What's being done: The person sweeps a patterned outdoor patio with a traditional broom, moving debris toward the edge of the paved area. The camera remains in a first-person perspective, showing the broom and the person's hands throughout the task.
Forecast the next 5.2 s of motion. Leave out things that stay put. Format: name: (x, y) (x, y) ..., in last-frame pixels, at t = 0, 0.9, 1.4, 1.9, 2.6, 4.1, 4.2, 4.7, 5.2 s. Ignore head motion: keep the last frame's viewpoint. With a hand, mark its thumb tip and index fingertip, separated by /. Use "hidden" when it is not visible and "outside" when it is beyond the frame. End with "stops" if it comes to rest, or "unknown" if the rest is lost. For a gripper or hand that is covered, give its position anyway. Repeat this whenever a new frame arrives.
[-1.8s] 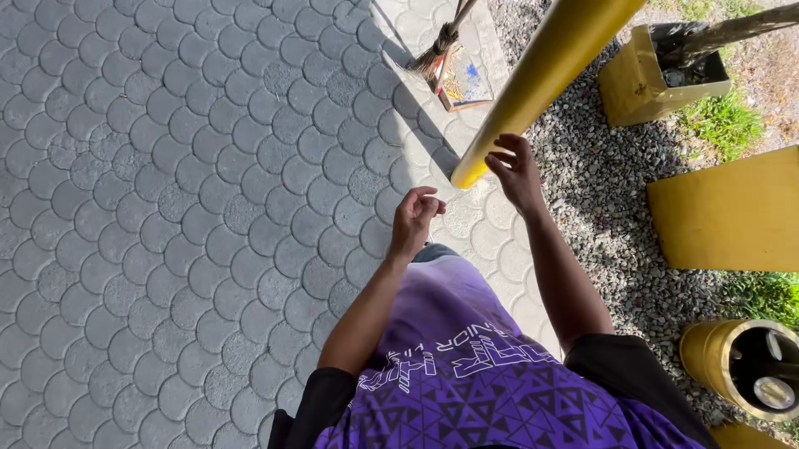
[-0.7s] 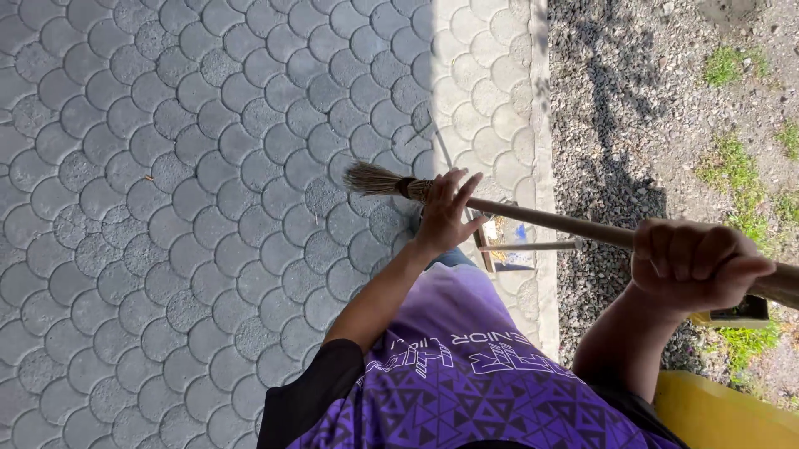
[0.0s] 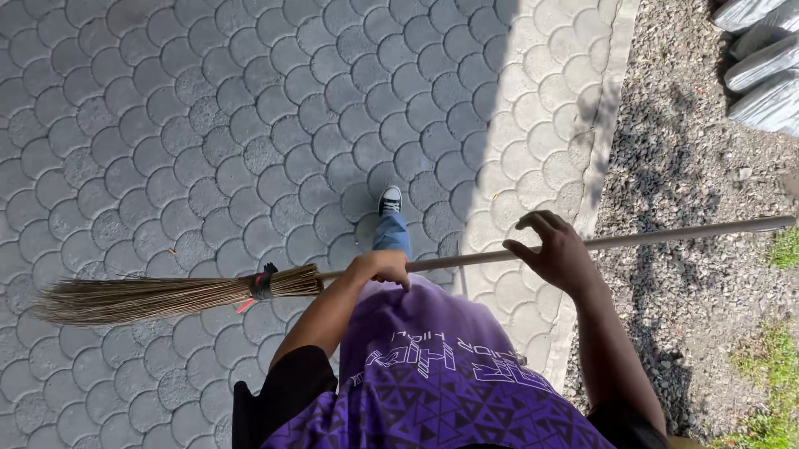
stick broom with long wooden handle: (412, 266) outside outside outside outside outside outside outside outside
left hand: (406, 287)/(395, 282) outside outside outside outside outside outside outside outside
right hand: (510, 245)/(518, 229) outside outside outside outside outside outside outside outside

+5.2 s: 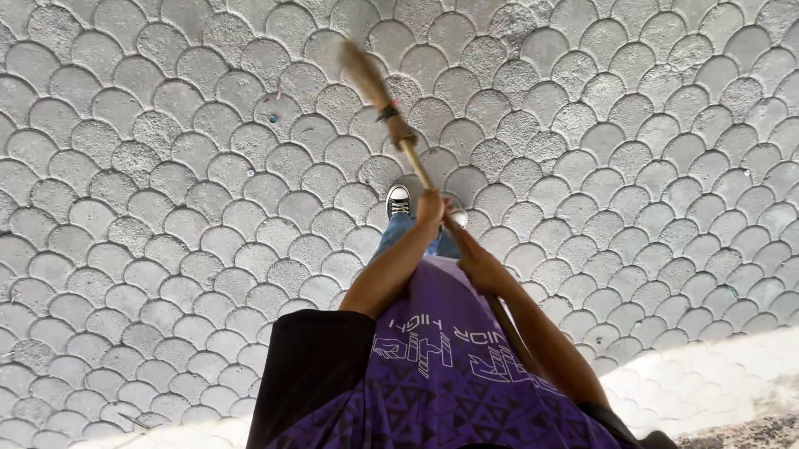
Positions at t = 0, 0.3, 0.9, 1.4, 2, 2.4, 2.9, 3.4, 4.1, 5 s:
stick broom with long wooden handle: (423, 178) (546, 156) (607, 126) (523, 135) (564, 57) (469, 63) (635, 22) outside outside outside
left hand: (437, 186)/(438, 189) (486, 172)/(490, 177) (596, 138)/(579, 139) (488, 156)/(482, 168) (559, 77)/(555, 93) (459, 80)/(464, 92) (623, 47)/(622, 50) outside outside outside
right hand: (452, 265)/(454, 229) (539, 194)/(555, 168) (608, 183)/(614, 161) (538, 191)/(532, 164) (586, 101)/(579, 71) (538, 105)/(518, 81) (648, 68)/(644, 66) outside outside outside

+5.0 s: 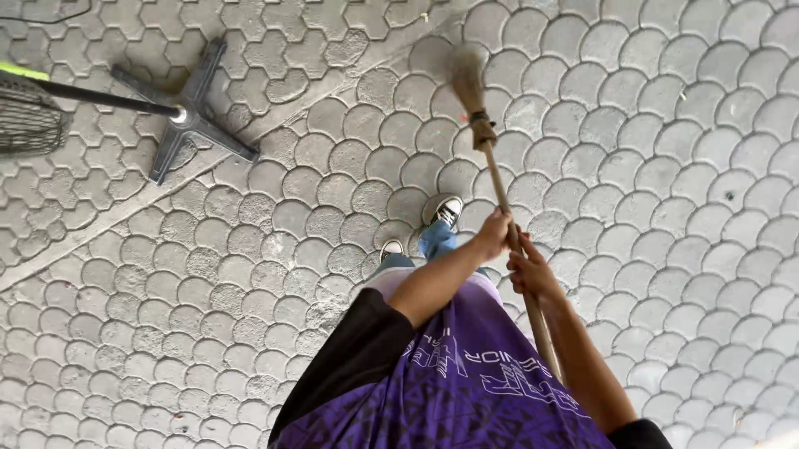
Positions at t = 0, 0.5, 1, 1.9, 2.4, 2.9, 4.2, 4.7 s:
stick broom with long wooden handle: (501, 196) (380, 139) (426, 118) (435, 94) (478, 79) (461, 61) (597, 71) (601, 44)
left hand: (510, 211)/(507, 204) (405, 154)/(393, 153) (445, 139)/(445, 128) (453, 130)/(446, 121) (495, 108)/(492, 119) (472, 97)/(470, 102) (583, 116)/(576, 121) (584, 84)/(576, 89)
right hand: (515, 252)/(523, 231) (416, 177)/(414, 161) (450, 159)/(448, 147) (449, 139)/(457, 129) (491, 122)/(496, 109) (482, 112)/(488, 101) (595, 122)/(602, 117) (593, 81)/(600, 79)

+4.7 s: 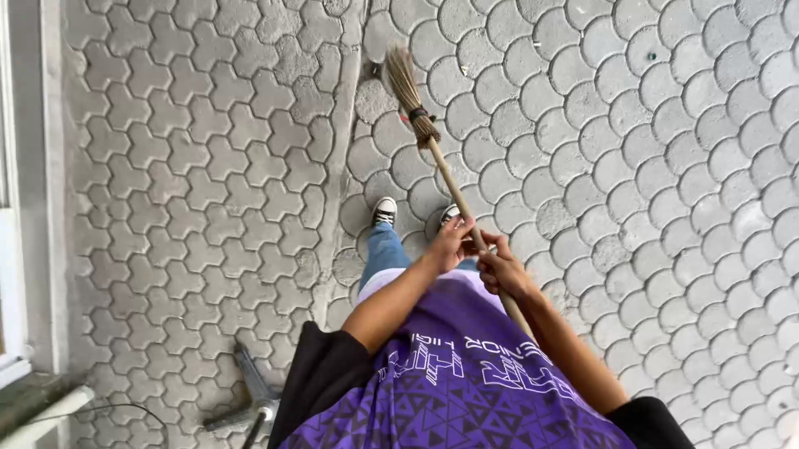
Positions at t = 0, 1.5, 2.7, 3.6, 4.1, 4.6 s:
stick broom with long wooden handle: (457, 197) (446, 167) (531, 110) (260, 125) outside outside
left hand: (474, 219)/(471, 215) (453, 180)/(453, 180) (524, 121)/(510, 129) (245, 115)/(248, 117) outside outside
right hand: (484, 252)/(484, 236) (460, 208)/(459, 201) (508, 145)/(494, 141) (220, 97)/(230, 105) outside outside

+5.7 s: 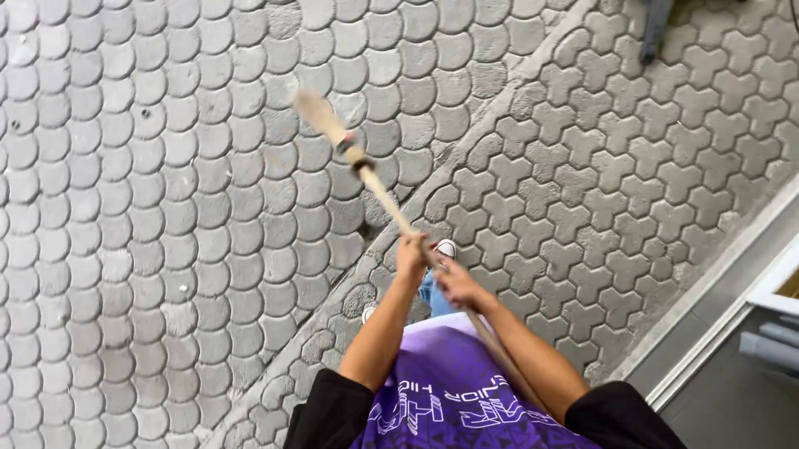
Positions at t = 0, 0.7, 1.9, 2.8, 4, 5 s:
stick broom with long wooden handle: (399, 220) (386, 217) (434, 87) (416, 52) (249, 93) outside
left hand: (420, 232)/(413, 231) (393, 225)/(403, 227) (423, 120)/(423, 126) (386, 97)/(396, 87) (278, 103)/(280, 100) outside
right hand: (439, 271)/(440, 253) (414, 258)/(416, 232) (436, 110)/(445, 91) (427, 78)/(424, 57) (288, 97)/(289, 95) outside

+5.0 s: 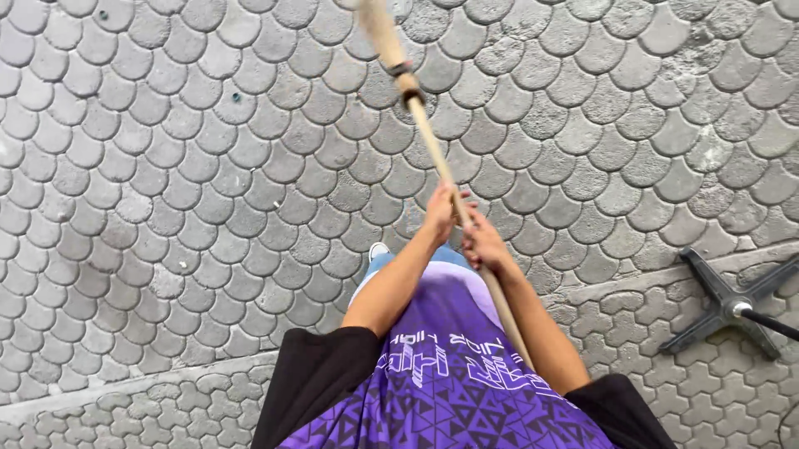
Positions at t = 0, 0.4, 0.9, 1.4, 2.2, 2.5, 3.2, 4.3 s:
stick broom with long wooden handle: (441, 168) (449, 165) (466, 115) (379, 128) (364, 128) (427, 97) (431, 52) (464, 24)
left hand: (449, 184)/(448, 179) (421, 185)/(429, 195) (471, 138)/(464, 136) (395, 142)/(393, 139) (386, 142)/(384, 140) (446, 121)/(442, 113) (450, 83)/(444, 77) (485, 64)/(481, 60)
right hand: (467, 226)/(468, 208) (459, 196)/(456, 191) (473, 163)/(478, 150) (403, 173)/(406, 158) (403, 177)/(404, 162) (440, 140)/(441, 128) (443, 105)/(454, 89) (470, 74)/(483, 58)

